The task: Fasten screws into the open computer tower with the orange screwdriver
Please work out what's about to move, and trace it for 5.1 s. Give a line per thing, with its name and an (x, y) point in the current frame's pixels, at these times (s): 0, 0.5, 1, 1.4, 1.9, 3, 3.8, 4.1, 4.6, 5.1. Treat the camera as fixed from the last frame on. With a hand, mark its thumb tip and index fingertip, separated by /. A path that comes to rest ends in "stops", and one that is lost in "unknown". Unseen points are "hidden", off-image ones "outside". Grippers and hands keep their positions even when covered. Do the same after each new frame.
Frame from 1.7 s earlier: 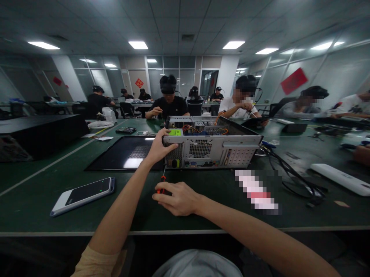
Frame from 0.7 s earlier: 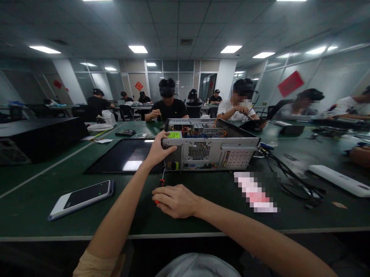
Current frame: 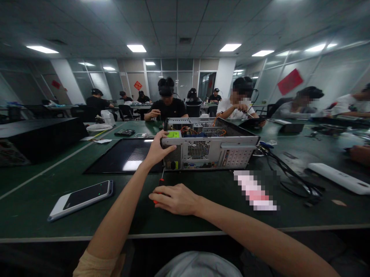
left hand: (175, 146)/(167, 140) (175, 145)/(168, 140) (171, 140)/(167, 141) (168, 136)/(167, 140) (163, 139)/(166, 140) (167, 137)/(167, 141) (167, 136)/(167, 141) (165, 143)/(161, 134) (171, 174)/(160, 181) (170, 172)/(167, 179)

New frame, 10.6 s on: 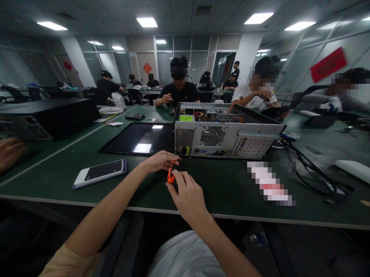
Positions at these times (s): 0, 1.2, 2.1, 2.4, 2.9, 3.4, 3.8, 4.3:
right hand: (169, 183)/(171, 173) (170, 184)/(168, 174) (169, 184)/(168, 176) (170, 186)/(162, 180) (166, 186)/(170, 178) (170, 184)/(165, 176) (168, 187)/(162, 175) (172, 182)/(171, 174)

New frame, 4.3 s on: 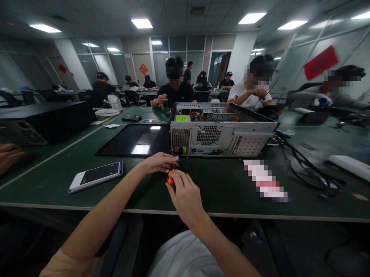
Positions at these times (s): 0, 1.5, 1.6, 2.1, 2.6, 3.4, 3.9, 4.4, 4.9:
left hand: (180, 159)/(179, 162) (177, 158)/(174, 158) (177, 158)/(174, 158) (177, 157)/(173, 159) (175, 158)/(175, 158) (173, 156)/(175, 158) (172, 156)/(176, 158) (175, 154)/(176, 159) (176, 158)/(176, 160)
right hand: (169, 183)/(168, 175) (165, 185)/(170, 176) (166, 185)/(171, 178) (169, 185)/(163, 181) (163, 188)/(170, 177) (166, 189)/(162, 176) (160, 190)/(165, 180) (166, 185)/(163, 176) (165, 189)/(161, 177)

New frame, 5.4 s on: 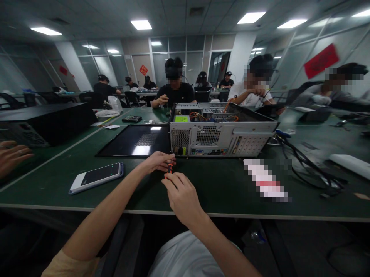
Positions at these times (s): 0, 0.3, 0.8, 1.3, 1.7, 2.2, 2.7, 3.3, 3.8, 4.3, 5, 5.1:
right hand: (169, 187)/(161, 182) (169, 188)/(160, 178) (165, 185)/(168, 181) (167, 186)/(162, 182) (165, 187)/(169, 179) (168, 186)/(162, 185) (166, 187)/(167, 177) (165, 187)/(165, 175) (169, 186)/(161, 178) (164, 187)/(168, 171) (164, 187)/(167, 173) (165, 186)/(170, 176)

